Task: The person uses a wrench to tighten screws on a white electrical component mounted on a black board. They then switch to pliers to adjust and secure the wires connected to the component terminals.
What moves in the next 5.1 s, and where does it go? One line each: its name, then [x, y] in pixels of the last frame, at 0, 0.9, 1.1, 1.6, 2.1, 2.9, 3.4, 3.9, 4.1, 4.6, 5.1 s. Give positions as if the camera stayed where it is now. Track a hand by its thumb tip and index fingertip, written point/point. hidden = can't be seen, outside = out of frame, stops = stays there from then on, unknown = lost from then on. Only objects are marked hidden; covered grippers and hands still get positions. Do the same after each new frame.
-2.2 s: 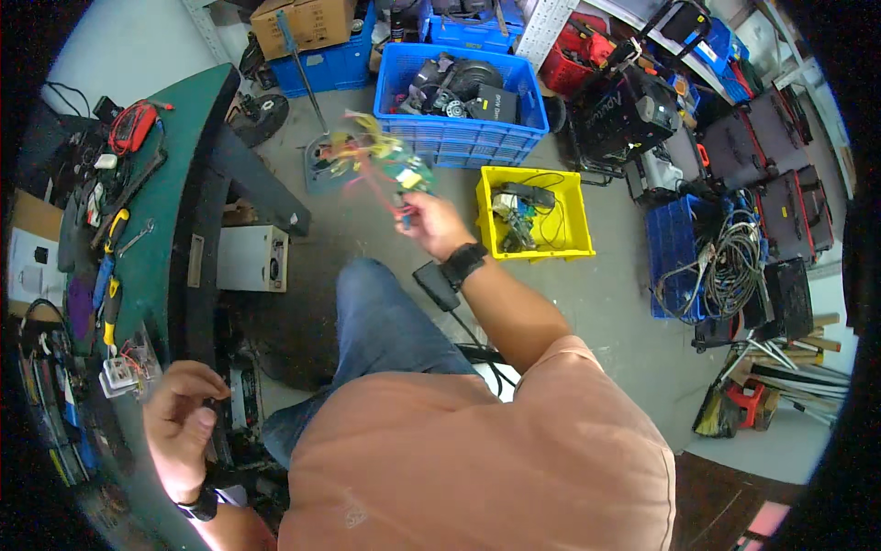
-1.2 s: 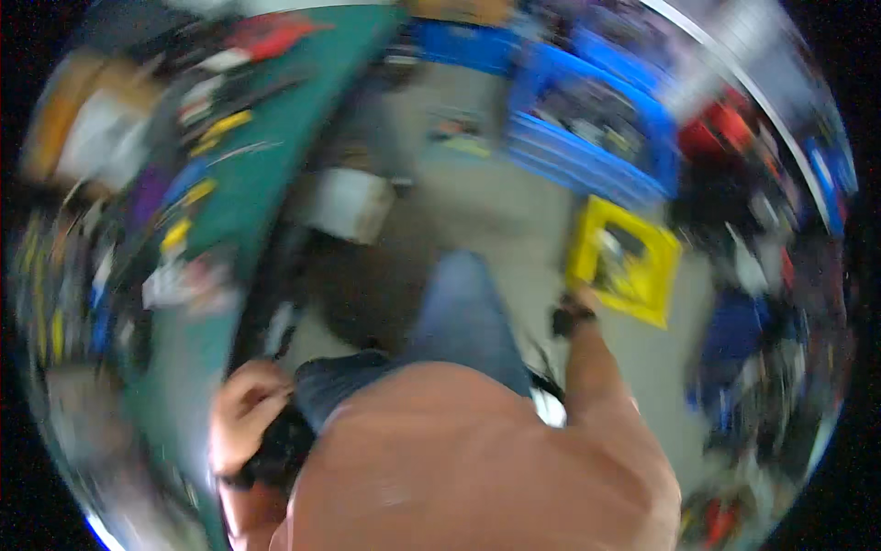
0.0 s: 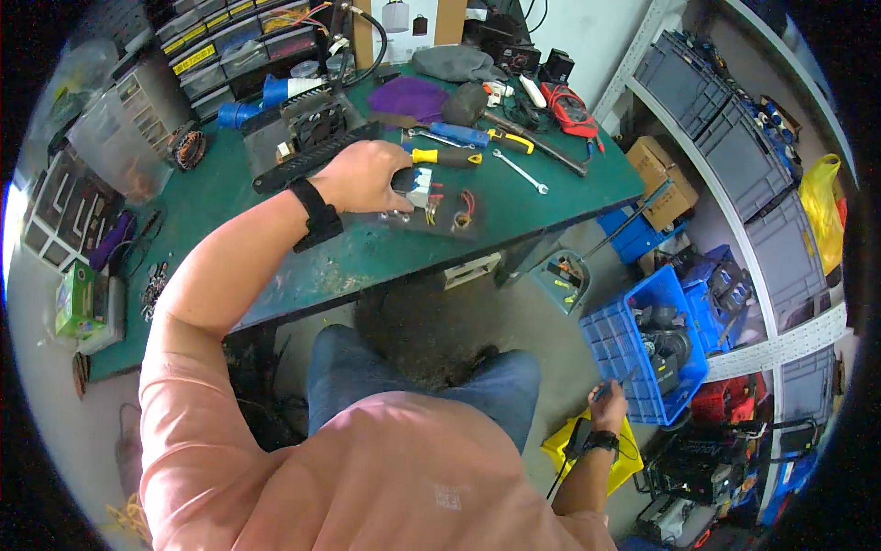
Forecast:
blue-handled long-nose pliers: [603, 391] [473, 186] [462, 185] [466, 192] stops
black panel with white circuit breaker: [429, 202] [319, 233] [321, 236] [314, 231] [305, 232] [308, 229] [311, 228] [310, 229] [317, 233] [315, 237] [313, 240]
left hand: [401, 204]/[406, 165] [299, 241]/[294, 203] [299, 246]/[294, 206] [293, 252]/[292, 204] [273, 251]/[272, 213] [275, 241]/[274, 222] [284, 248]/[278, 223] [291, 231]/[277, 225] [294, 246]/[279, 238] [282, 279]/[270, 215] [249, 280]/[226, 251]
right hand: [615, 381]/[610, 383] [479, 205]/[496, 182] [464, 202]/[478, 179] [359, 245]/[361, 203] [357, 240]/[355, 191] [357, 232]/[353, 194] [366, 231]/[362, 189] [347, 254]/[331, 206] [362, 251]/[359, 210] [538, 178]/[541, 169] [485, 146]/[482, 141]

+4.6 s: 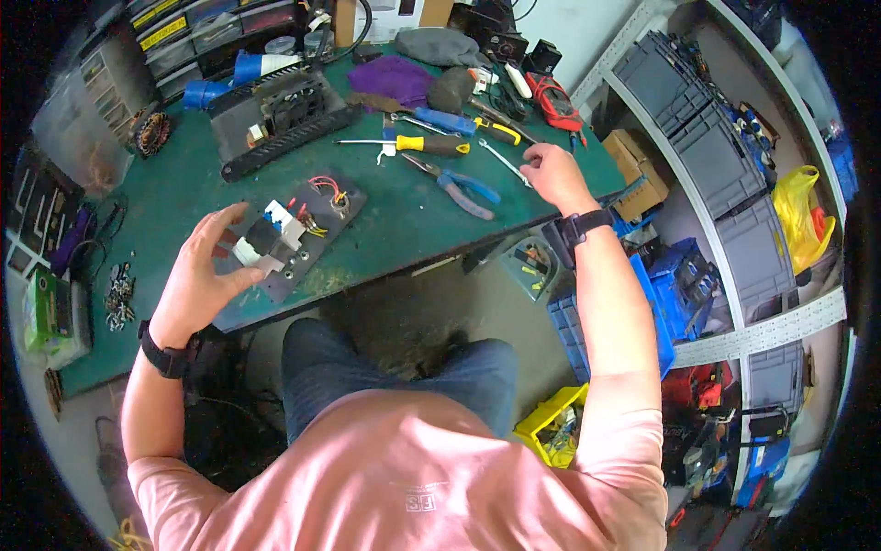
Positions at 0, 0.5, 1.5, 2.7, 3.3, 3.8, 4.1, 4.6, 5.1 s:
black panel with white circuit breaker: [293, 233] [290, 236] [290, 236] [291, 233] [302, 246] [311, 260] [312, 262] stops
silver double ring wrench: [417, 123] [417, 123] hidden [372, 243] [340, 313] [340, 329] [340, 326] [329, 309] [334, 329]
left hand: [257, 281]/[242, 208] [220, 283]/[193, 250] [226, 274]/[218, 257] [275, 265]/[250, 235] [287, 280]/[264, 252] [293, 295]/[271, 264] [294, 299]/[271, 267] stops
right hand: [524, 171]/[527, 161] [471, 134]/[467, 129] [425, 109]/[425, 105] [398, 253]/[383, 236] [349, 321]/[343, 326] [332, 319]/[330, 327] [333, 316]/[333, 325] [332, 312]/[335, 325] [325, 316]/[326, 328]

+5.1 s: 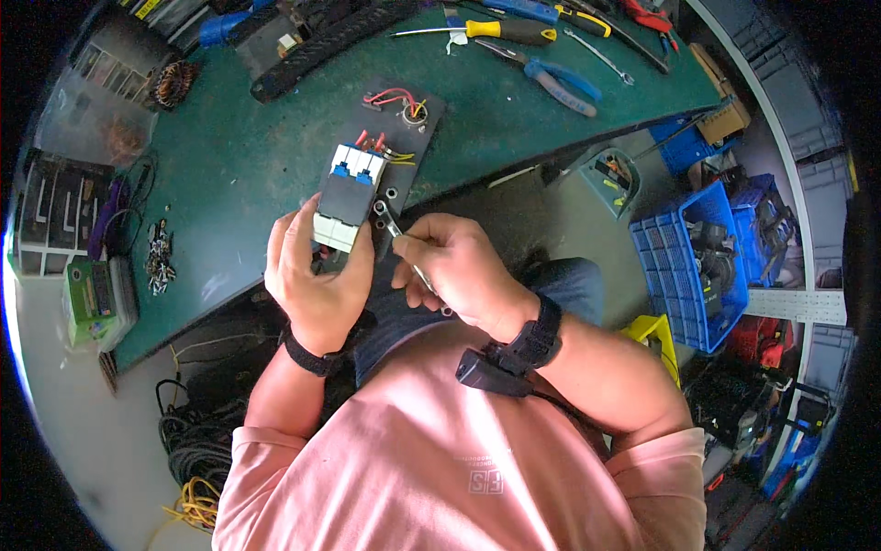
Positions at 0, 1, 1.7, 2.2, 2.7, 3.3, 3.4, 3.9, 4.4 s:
silver double ring wrench: [409, 255] [411, 209] [453, 200] [462, 253] [431, 235] [415, 238] [411, 241] [412, 267] [411, 235]
left hand: [355, 225]/[317, 193] [353, 227]/[318, 192] [353, 222]/[316, 192] [353, 220]/[320, 192] [354, 221]/[319, 192] [354, 222]/[318, 193] [357, 220]/[320, 192] [376, 223]/[330, 186] [373, 224]/[325, 189]
right hand: [397, 240]/[399, 255] [416, 218]/[430, 231] [445, 194]/[443, 205] [463, 254]/[452, 249] [440, 274]/[446, 266] [424, 258]/[420, 245] [417, 259]/[414, 255] [398, 257]/[395, 277] [412, 251]/[416, 272]

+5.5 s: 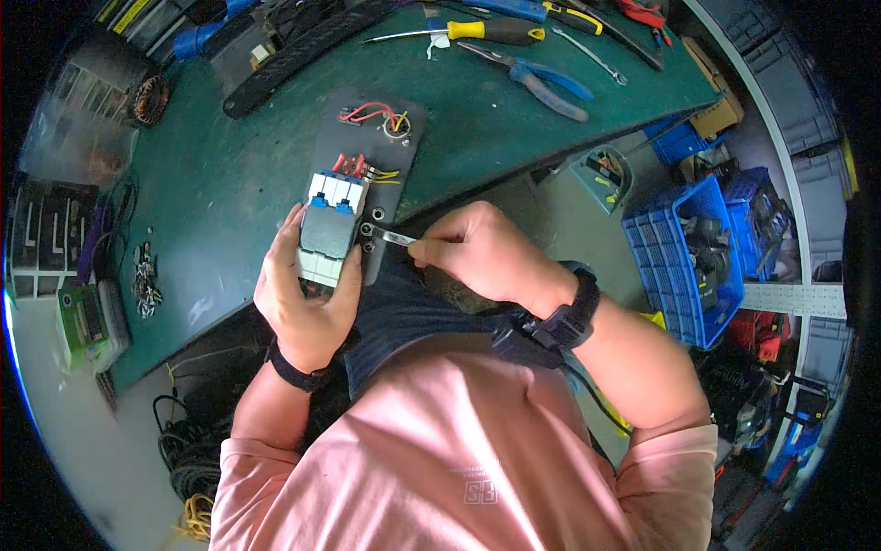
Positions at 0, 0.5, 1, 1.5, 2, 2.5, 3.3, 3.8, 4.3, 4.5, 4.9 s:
black panel with white circuit breaker: [352, 194] [352, 199] [349, 194] [348, 193] [244, 163] [290, 184] [368, 192] stops
silver double ring wrench: [402, 241] [402, 243] [513, 249] [499, 280] [528, 240] [510, 261] [437, 244] [426, 257] [415, 278] [416, 277] [419, 252]
left hand: [348, 253]/[297, 219] [345, 249]/[294, 212] [334, 240]/[285, 205] [326, 219]/[288, 191] [192, 216]/[217, 177] [233, 209]/[245, 180] [365, 223]/[318, 190] [382, 248]/[334, 188] [380, 254]/[331, 194] stops
right hand: [413, 250]/[420, 257] [415, 249]/[427, 263] [512, 266]/[471, 234] [527, 360]/[475, 258] [573, 270]/[535, 230] [552, 274]/[523, 259] [459, 255]/[449, 268] [442, 275]/[437, 290] [413, 283]/[416, 315] [414, 281]/[419, 315] [430, 264]/[445, 290]

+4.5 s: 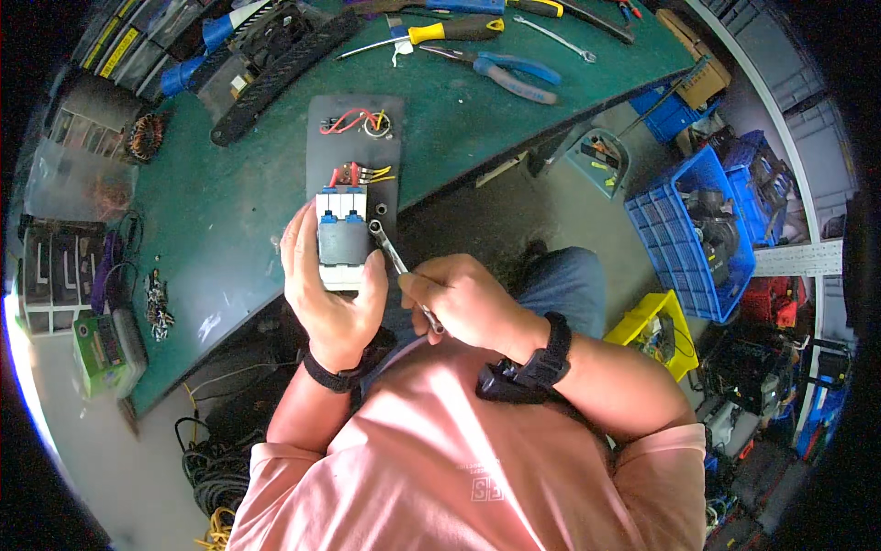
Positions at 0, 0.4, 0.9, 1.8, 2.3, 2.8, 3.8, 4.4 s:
black panel with white circuit breaker: [351, 197] [350, 198] [349, 199] [354, 192] [358, 193] [347, 195] [342, 168] [340, 170]
silver double ring wrench: [405, 275] [407, 251] [409, 243] [411, 223] [409, 214] [485, 181] [509, 202] [509, 205]
left hand: [366, 257]/[313, 206] [364, 254]/[312, 209] [363, 255]/[311, 210] [350, 256]/[319, 200] [349, 254]/[322, 199] [337, 238]/[310, 191] [306, 188]/[314, 176] [304, 189]/[315, 175]
right hand: [403, 280]/[412, 312] [418, 262]/[436, 286] [423, 254]/[438, 272] [436, 227]/[452, 228] [431, 214]/[454, 206] [504, 193]/[512, 217] [526, 222]/[526, 241] [529, 225]/[527, 243]

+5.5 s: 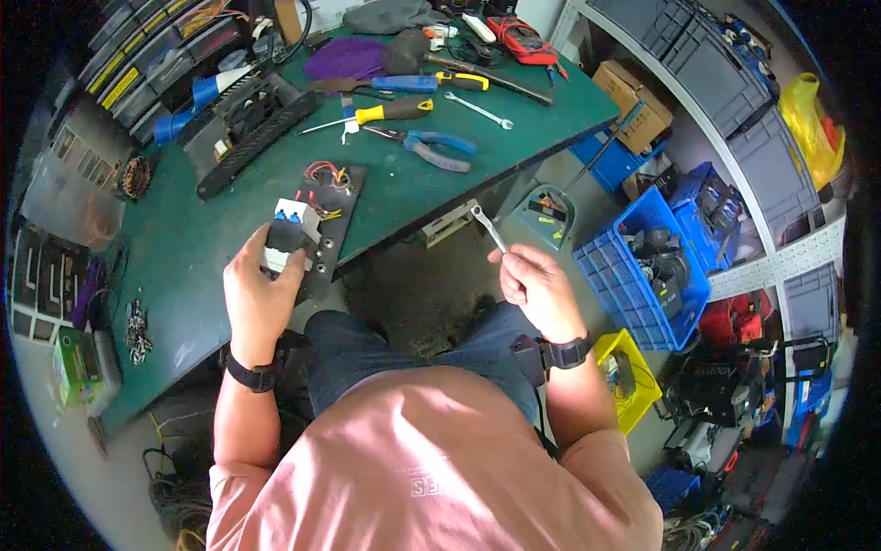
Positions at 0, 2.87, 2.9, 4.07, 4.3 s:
black panel with white circuit breaker: [308, 227] [339, 230] [341, 232] [250, 272] [255, 274]
silver double ring wrench: [493, 233] hidden hidden [449, 194] [431, 228]
left hand: [296, 254]/[275, 227] [315, 279]/[341, 266] [315, 275]/[343, 265] [271, 305]/[220, 245] [288, 297]/[225, 251]
right hand: [508, 257]/[491, 259] [409, 244]/[397, 252] [408, 246]/[396, 253] [426, 216]/[409, 247] [413, 224]/[401, 252]

